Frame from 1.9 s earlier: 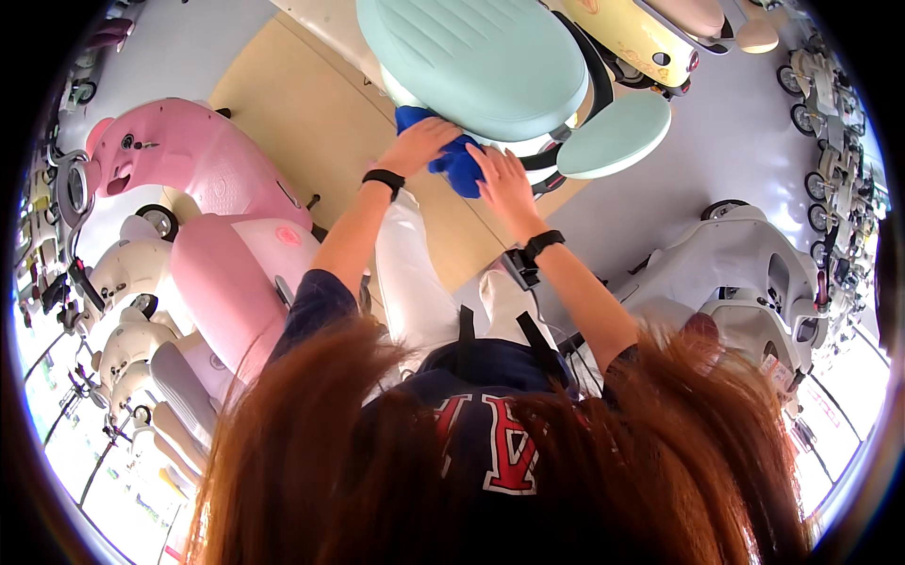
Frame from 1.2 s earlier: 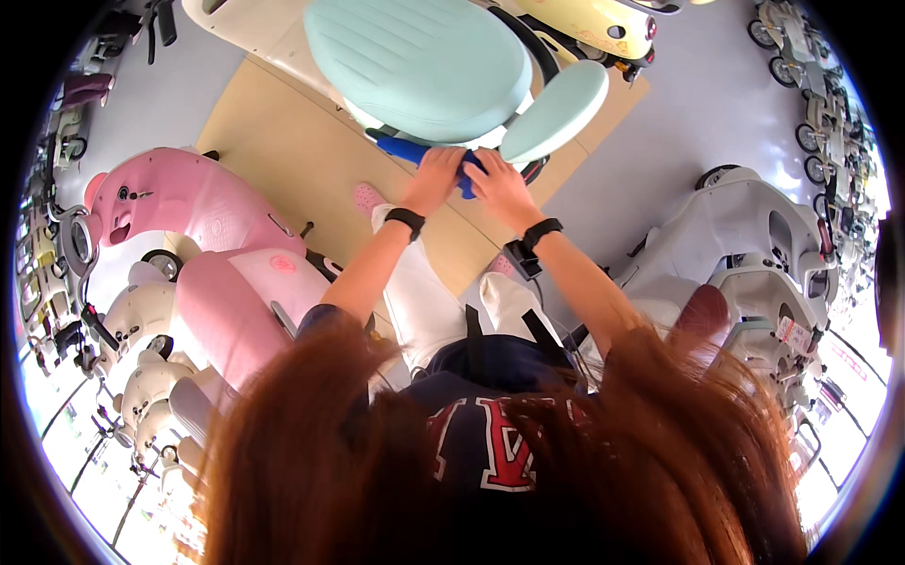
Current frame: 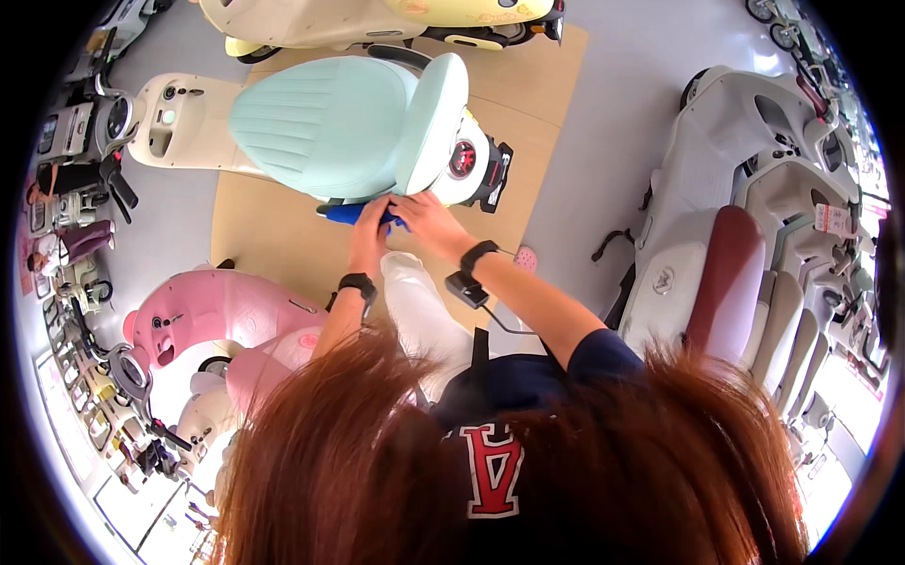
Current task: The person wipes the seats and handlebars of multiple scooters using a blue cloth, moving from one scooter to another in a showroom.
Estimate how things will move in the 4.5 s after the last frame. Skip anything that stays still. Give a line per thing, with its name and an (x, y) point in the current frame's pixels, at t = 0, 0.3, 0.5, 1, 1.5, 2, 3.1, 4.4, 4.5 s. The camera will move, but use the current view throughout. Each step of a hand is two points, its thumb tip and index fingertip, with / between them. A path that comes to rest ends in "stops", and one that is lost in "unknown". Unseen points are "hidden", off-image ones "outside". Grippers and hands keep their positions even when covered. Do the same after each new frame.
blue cleaning cloth: (359, 215) (457, 194) (520, 226) (473, 155) (474, 151) (471, 151) (490, 170) (495, 193) (501, 210)
left hand: (384, 222)/(389, 196) (476, 218)/(482, 195) (509, 226)/(503, 216) (453, 192)/(441, 183) (452, 188)/(447, 187) (457, 191)/(449, 191) (490, 200)/(484, 200) (492, 230)/(488, 227) (501, 237)/(497, 235)
right hand: (410, 222)/(395, 204) (487, 217)/(482, 195) (531, 218)/(531, 205) (450, 164)/(467, 130) (445, 151)/(449, 118) (448, 153)/(446, 125) (489, 168)/(495, 143) (500, 195)/(505, 175) (505, 208)/(507, 190)

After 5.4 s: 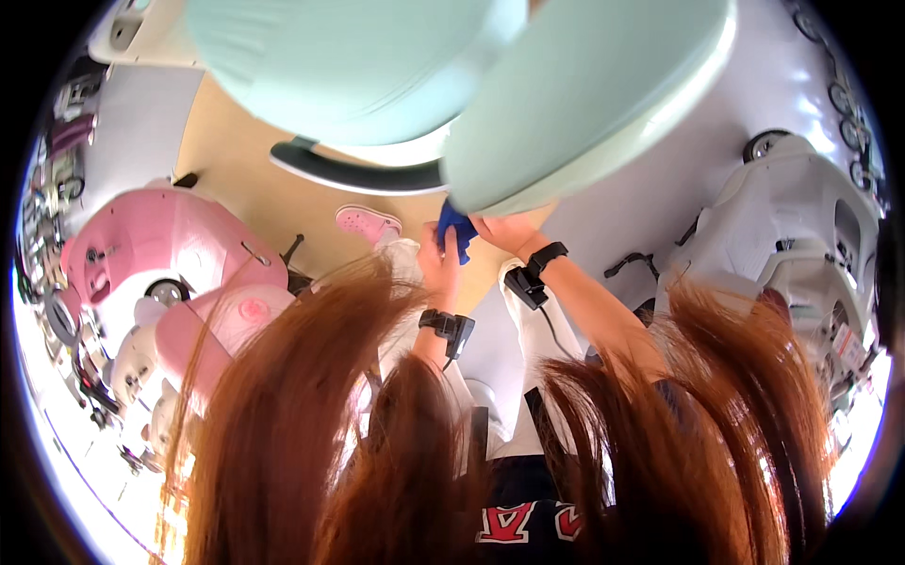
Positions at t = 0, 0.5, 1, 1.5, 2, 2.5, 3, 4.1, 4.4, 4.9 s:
blue cleaning cloth: (454, 226) (446, 180) (391, 159) (308, 124) (408, 176) (469, 242) (287, 109) outside outside (372, 22)
left hand: (450, 225)/(449, 229) (464, 214)/(460, 217) (406, 199)/(403, 204) (322, 164)/(321, 170) (426, 215)/(420, 220) (472, 310)/(460, 294) (257, 144)/(261, 146) (229, 44)/(227, 45) (286, 67)/(281, 49) (316, 125)/(321, 87)
right hand: (468, 203)/(462, 169) (463, 198)/(451, 192) (367, 155)/(346, 136) (309, 145)/(294, 123) (416, 195)/(397, 174) (507, 259)/(489, 238) (331, 142)/(295, 69) (232, 25)/outside (284, 37)/(295, 2) (386, 108)/(381, 40)

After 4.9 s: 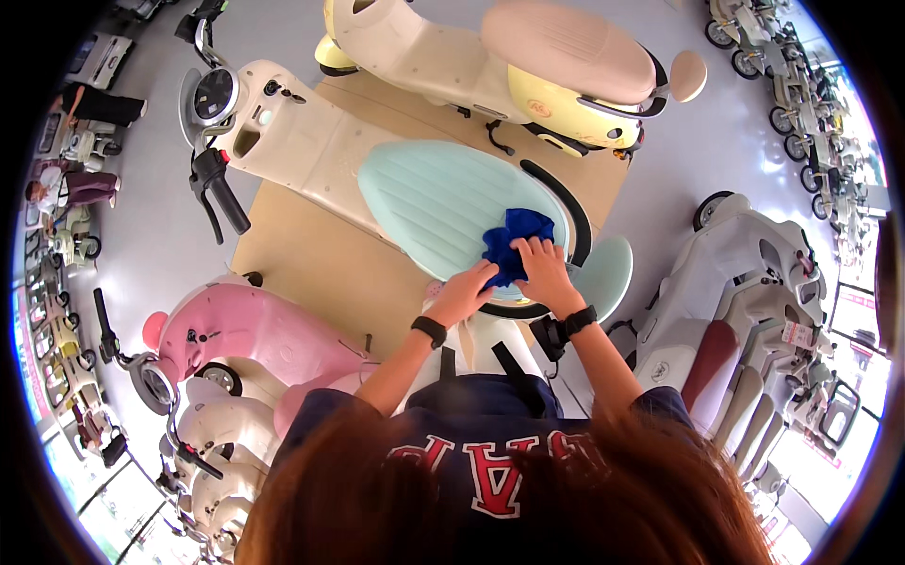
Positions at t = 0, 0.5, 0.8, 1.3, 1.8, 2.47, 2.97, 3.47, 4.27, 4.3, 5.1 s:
blue cleaning cloth: (515, 243) (472, 236) (419, 162) (428, 203) (453, 199) (416, 96) (421, 196) (483, 227) (480, 229) (482, 228) (453, 229)
left hand: (495, 290)/(495, 273) (443, 242)/(433, 226) (325, 165)/(328, 141) (416, 273)/(408, 254) (446, 274)/(437, 239) (324, 91)/(314, 85) (439, 286)/(423, 278) (495, 289)/(486, 286) (481, 243)/(479, 225) (484, 238)/(481, 222) (479, 195)/(482, 202)
right hand: (521, 284)/(520, 254) (497, 232)/(505, 209) (494, 133)/(485, 117) (520, 227)/(513, 220) (471, 281)/(467, 259) (526, 45)/(512, 39) (570, 170)/(556, 177) (598, 217)/(588, 210) (546, 217)/(565, 213) (545, 220)/(563, 217) (488, 255)/(484, 239)

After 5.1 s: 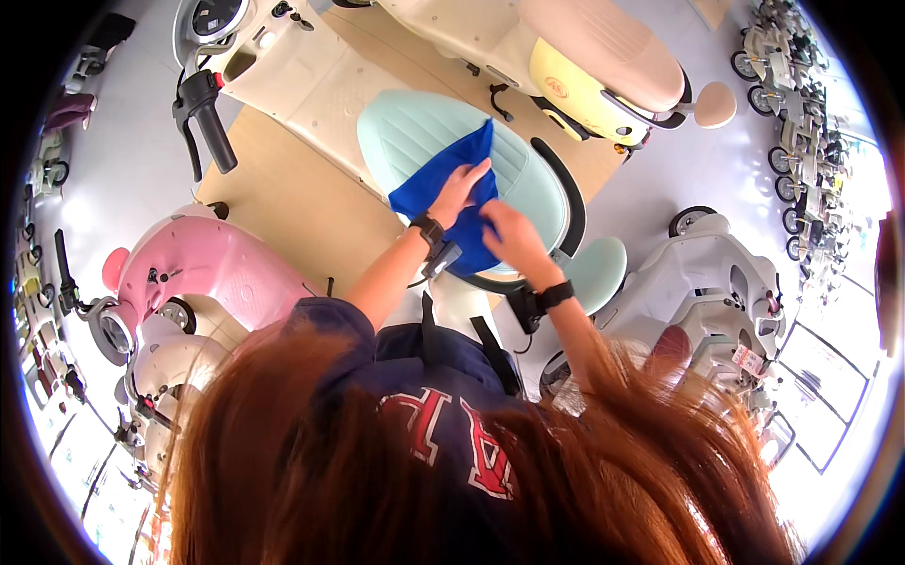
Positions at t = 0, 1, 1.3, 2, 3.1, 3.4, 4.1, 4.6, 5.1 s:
blue cleaning cloth: (452, 195) (442, 220) (452, 237) (397, 187) (469, 185) (486, 210) (555, 229) (502, 237) (505, 227)
left hand: (487, 165)/(485, 171) (441, 204)/(454, 183) (422, 215)/(420, 198) (397, 179)/(384, 166) (439, 219)/(450, 193) (467, 243)/(470, 221) (545, 230)/(568, 231) (467, 248)/(496, 238) (472, 262)/(496, 233)
right hand: (487, 229)/(485, 212) (477, 246)/(489, 239) (487, 247)/(497, 240) (409, 227)/(413, 179) (465, 209)/(461, 178) (486, 237)/(483, 219) (543, 254)/(565, 230) (482, 255)/(503, 228) (502, 254)/(501, 225)

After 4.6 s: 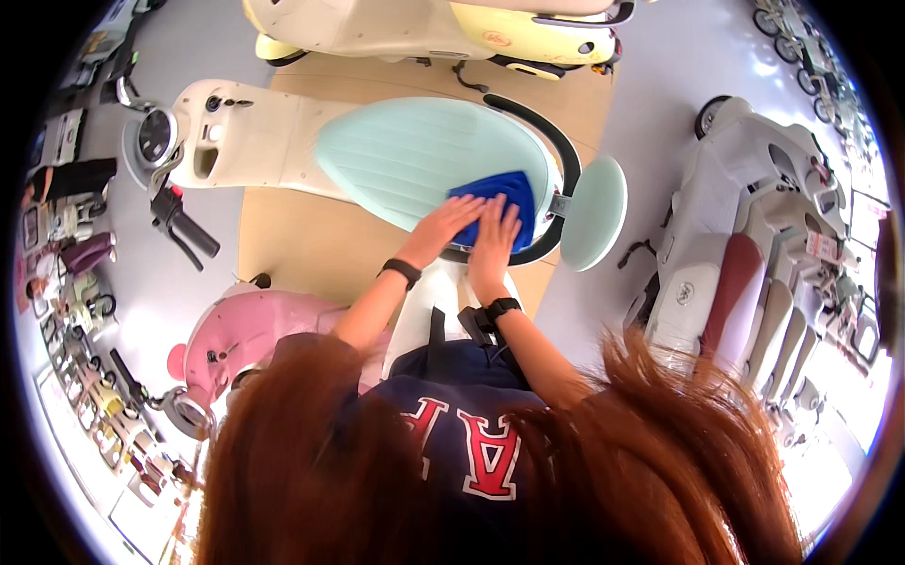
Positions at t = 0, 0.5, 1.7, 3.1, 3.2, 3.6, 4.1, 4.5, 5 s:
blue cleaning cloth: (495, 209) (494, 198) (193, 179) (160, 196) (163, 181) (179, 210) (222, 236) (136, 239) (208, 230)
left hand: (463, 233)/(486, 212) (477, 245)/(485, 207) (199, 212)/(177, 178) (177, 229)/(160, 203) (169, 203)/(163, 187) (204, 254)/(178, 225) (253, 275)/(228, 250) (144, 249)/(117, 233) (234, 271)/(213, 251)
right hand: (485, 235)/(492, 200) (503, 226)/(487, 198) (211, 170)/(184, 166) (176, 198)/(156, 198) (174, 172)/(157, 173) (201, 226)/(165, 224) (246, 251)/(210, 253) (144, 219)/(110, 235) (226, 250)/(206, 249)

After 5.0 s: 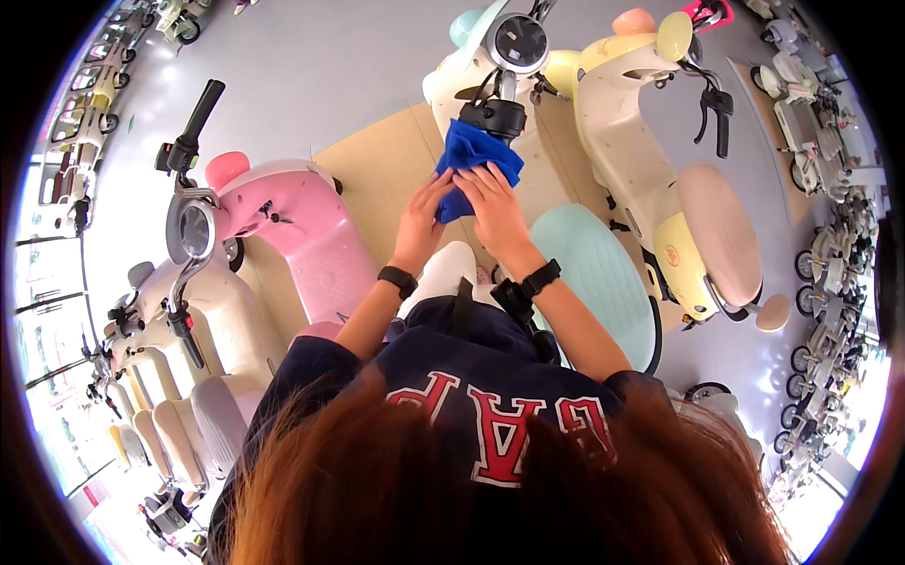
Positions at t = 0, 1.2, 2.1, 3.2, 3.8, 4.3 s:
blue cleaning cloth: (475, 167) (452, 174) (507, 170) (528, 45) (531, 41) (533, 37)
left hand: (440, 213)/(454, 182) (434, 191)/(448, 168) (490, 180)/(521, 163) (500, 59)/(514, 45) (505, 52)/(522, 38) (506, 44)/(524, 29)
right hand: (474, 202)/(460, 177) (443, 194)/(455, 171) (507, 215)/(522, 186) (530, 82)/(524, 38) (536, 72)/(531, 32) (541, 65)/(532, 23)

